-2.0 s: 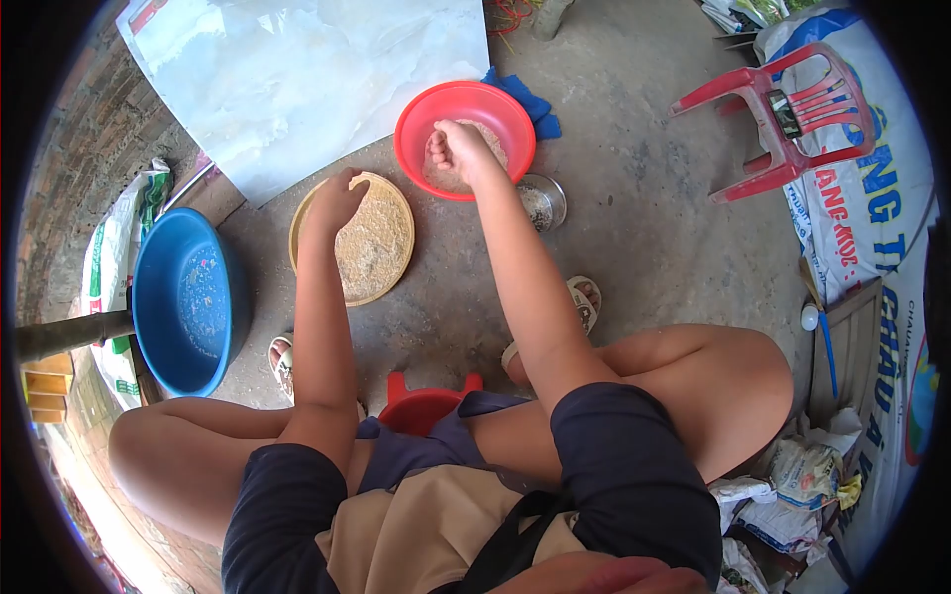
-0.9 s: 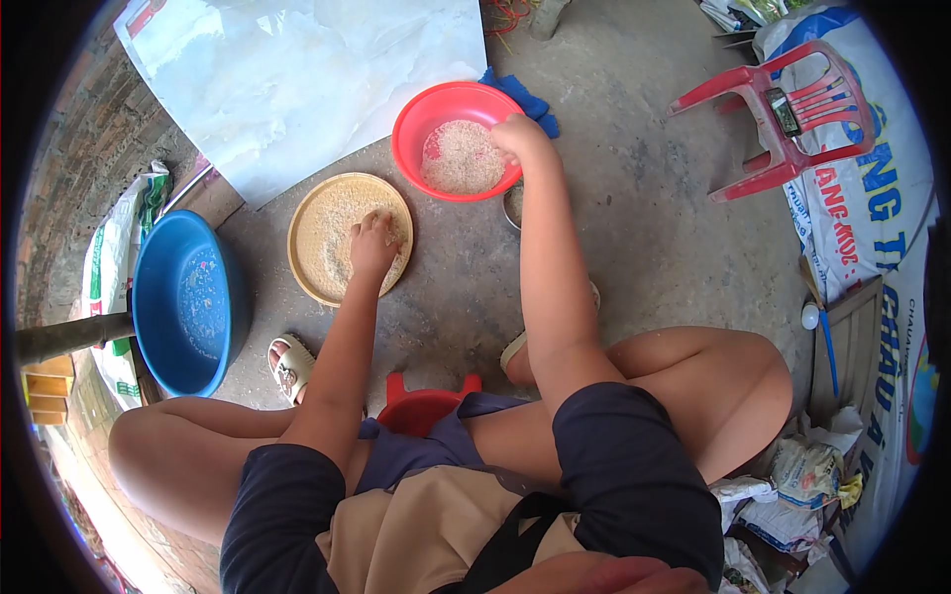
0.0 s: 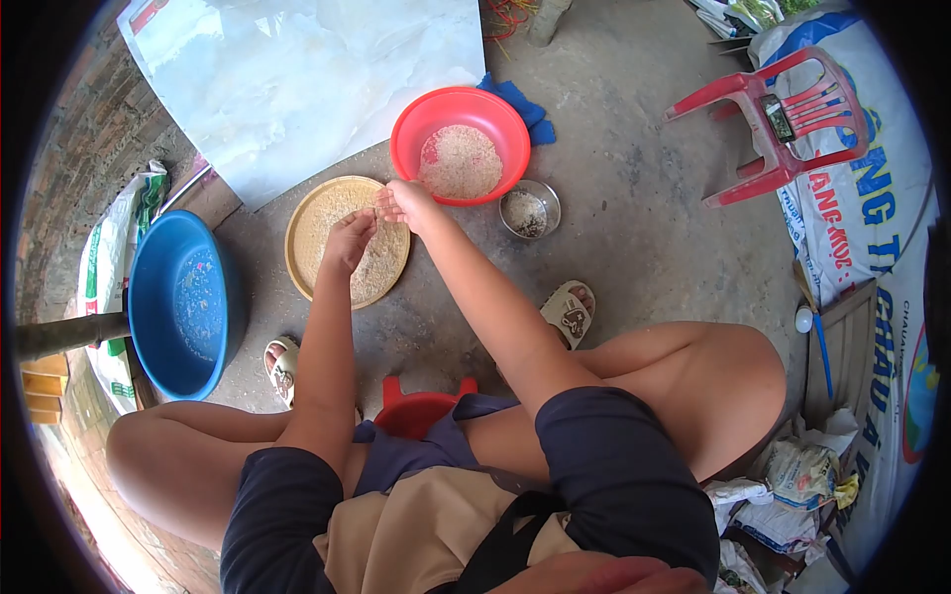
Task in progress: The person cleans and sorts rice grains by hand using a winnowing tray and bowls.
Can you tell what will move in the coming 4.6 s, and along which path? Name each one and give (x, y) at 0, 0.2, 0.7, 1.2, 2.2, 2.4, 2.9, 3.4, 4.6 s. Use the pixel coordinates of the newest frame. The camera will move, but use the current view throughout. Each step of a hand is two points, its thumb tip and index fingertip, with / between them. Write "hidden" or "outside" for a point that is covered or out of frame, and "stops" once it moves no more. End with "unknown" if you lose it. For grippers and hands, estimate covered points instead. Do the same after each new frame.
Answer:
left hand: (370, 217)/(372, 217) (335, 195)/(339, 193) (317, 178)/(316, 203) (386, 184)/(378, 195) (374, 207)/(364, 195) (380, 211)/(370, 199) unknown
right hand: (389, 187)/(378, 196) (386, 186)/(374, 194) (387, 188)/(372, 196) (372, 189)/(363, 191) (502, 145)/(501, 158) (532, 170)/(530, 183) (519, 174)/(523, 179) (414, 196)/(413, 205) (394, 218)/(393, 226)

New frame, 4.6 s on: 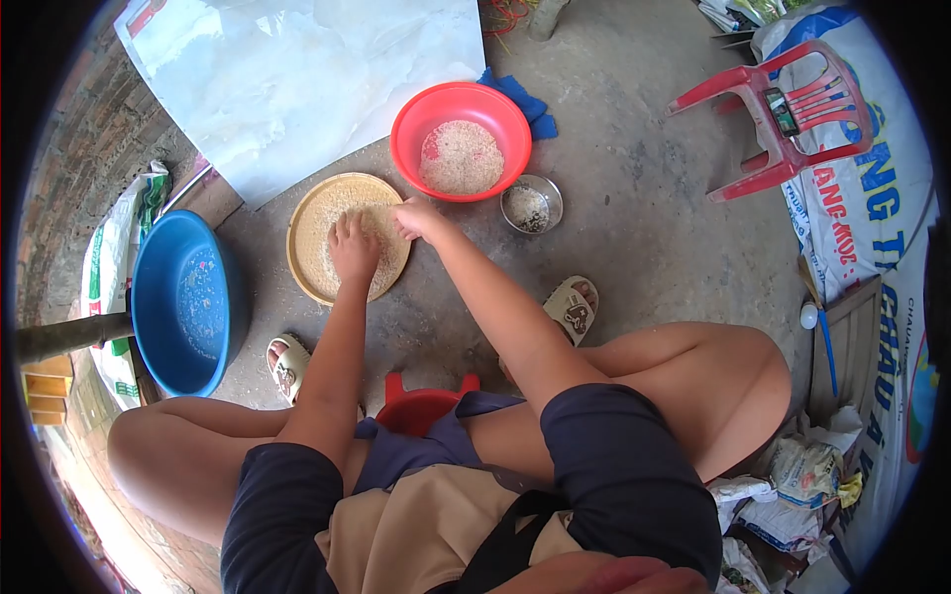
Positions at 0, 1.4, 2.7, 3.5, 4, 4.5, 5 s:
left hand: (373, 234)/(361, 215) (323, 206)/(323, 225) (390, 187)/(386, 198) (365, 178)/(364, 180) (369, 192)/(366, 196) (381, 239)/(356, 208) (382, 239)/(377, 229)
right hand: (394, 214)/(394, 223) (397, 211)/(390, 219) (388, 192)/(377, 192) (435, 153)/(437, 166) (530, 177)/(535, 183) (432, 183)/(436, 189) (409, 231)/(414, 240)

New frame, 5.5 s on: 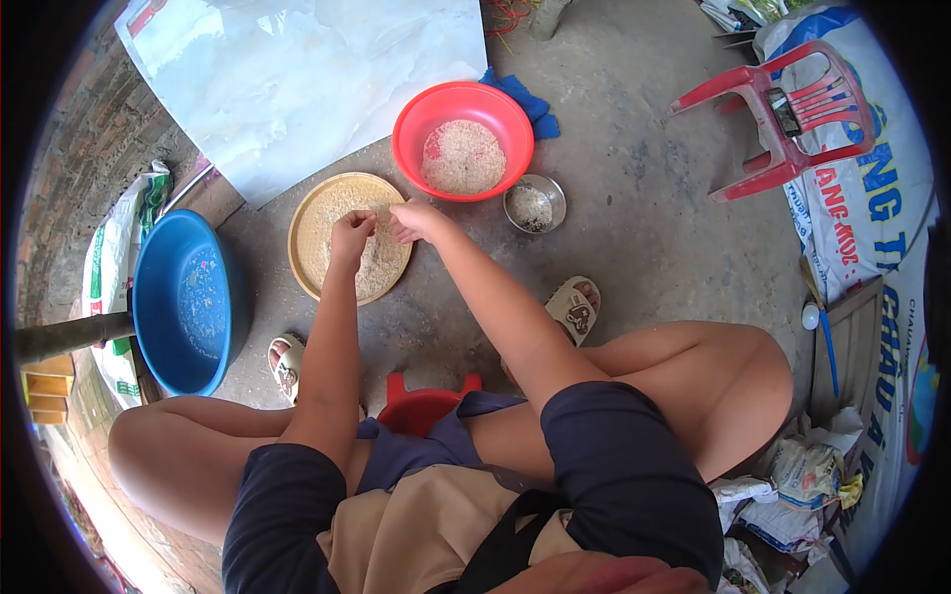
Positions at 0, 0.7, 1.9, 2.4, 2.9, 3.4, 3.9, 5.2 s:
left hand: (374, 220)/(373, 216) (341, 189)/(362, 181) (381, 167)/(377, 181) (374, 164)/(374, 165) (359, 170)/(358, 170) (369, 190)/(365, 189) (363, 228)/(339, 205) (329, 210)/(331, 216)
right hand: (392, 211)/(394, 225) (387, 182)/(383, 192) (374, 179)/(364, 186) (391, 170)/(379, 171) (471, 142)/(475, 157) (529, 168)/(534, 169) (428, 194)/(429, 201) (403, 216)/(406, 224)

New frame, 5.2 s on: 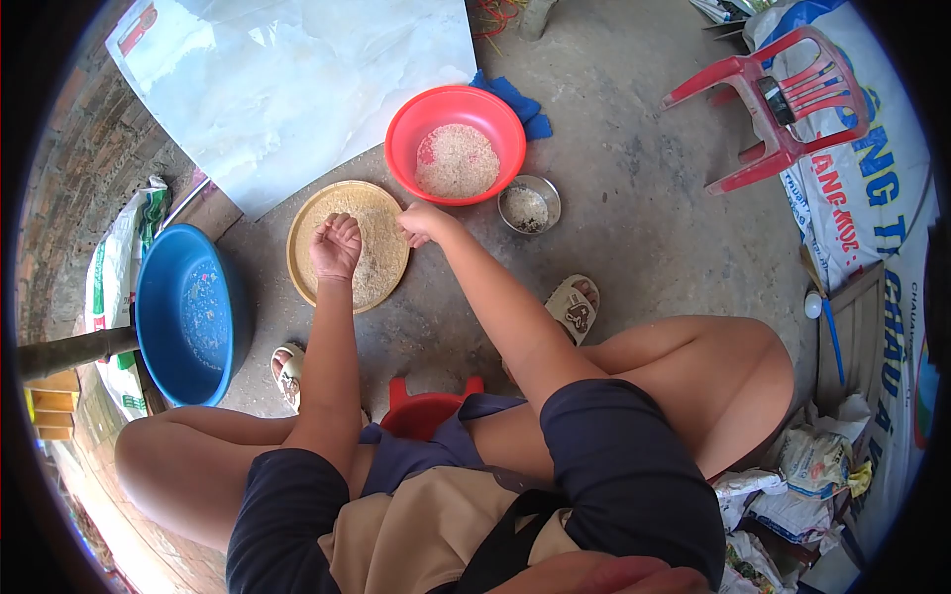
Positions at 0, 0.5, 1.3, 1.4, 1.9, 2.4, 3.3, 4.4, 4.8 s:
left hand: (325, 219)/(327, 225) (350, 184)/(343, 209) (378, 186)/(376, 189) (370, 183)/(368, 183) (358, 194)/(355, 197) (375, 233)/(355, 207) (373, 242)/(371, 241) (369, 190)/(371, 210) (387, 197)/(385, 205)
right hand: (399, 222)/(402, 230) (384, 204)/(378, 219) (387, 183)/(377, 185) (392, 177)/(382, 183) (510, 143)/(511, 156) (486, 150)/(493, 149) (402, 224)/(396, 234) (380, 206)/(365, 210) (384, 198)/(376, 197)

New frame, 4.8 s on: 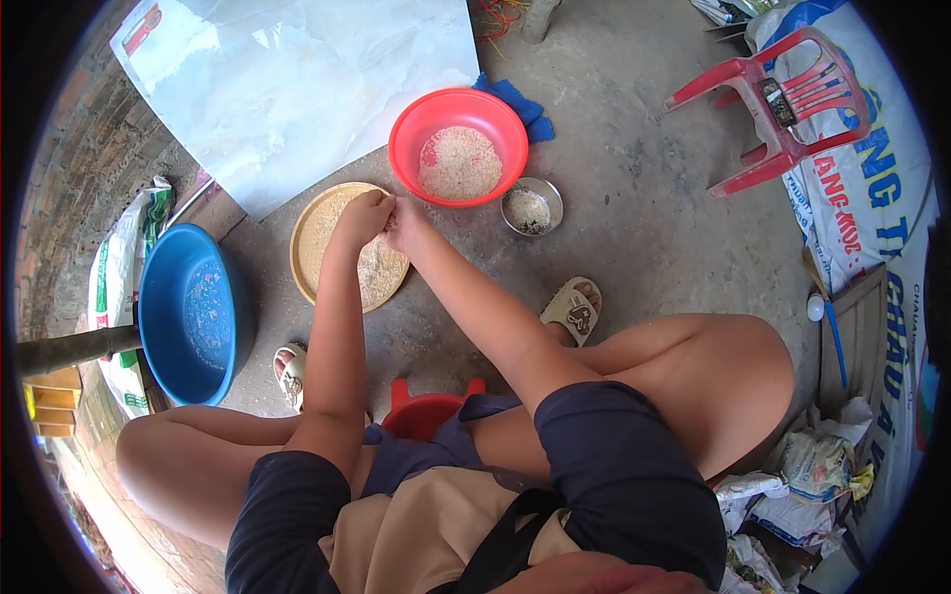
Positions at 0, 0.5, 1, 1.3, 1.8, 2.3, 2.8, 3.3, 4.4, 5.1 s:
left hand: (390, 198)/(387, 207) (364, 192)/(360, 195) (367, 197)/(363, 201) (365, 199)/(362, 203) (372, 240)/(349, 218) (370, 246)/(353, 232) (354, 249)/(354, 247) (323, 218)/(325, 219) (353, 179)/(348, 174) (307, 268)/(297, 270)
right hand: (387, 199)/(379, 199) (400, 166)/(398, 177) (527, 156)/(529, 168) (521, 165)/(527, 165) (412, 208)/(417, 213) (404, 235)/(409, 245) (405, 235)/(409, 245) (406, 233)/(408, 242) (439, 143)/(429, 154) (388, 234)/(410, 209)

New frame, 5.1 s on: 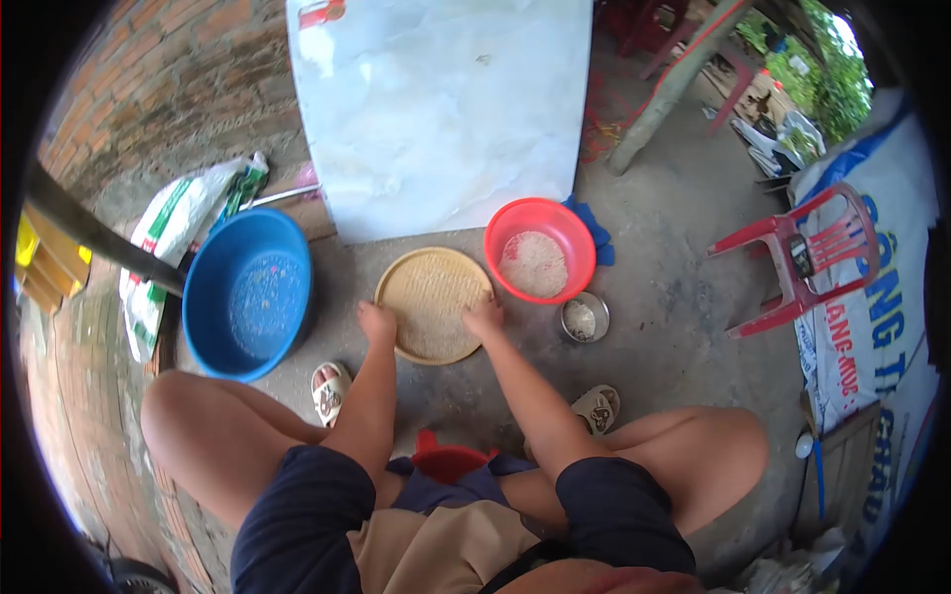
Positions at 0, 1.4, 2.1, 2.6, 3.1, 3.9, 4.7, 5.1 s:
round woven bamboo winnowing tray: (434, 306) (448, 173) (499, 190) (481, 212) (476, 207) (494, 207) (476, 210) (462, 209)
left hand: (382, 304)/(371, 303) (364, 127)/(367, 147) (424, 134)/(415, 150) (417, 164)/(413, 177) (413, 164)/(409, 177) (424, 156)/(419, 170) (414, 161)/(410, 175) (409, 160)/(405, 174)
right hand: (465, 303)/(487, 289) (548, 119)/(541, 150) (570, 166)/(560, 181) (553, 191)/(551, 202) (550, 187)/(546, 195) (559, 191)/(557, 196) (547, 199)/(545, 202) unknown

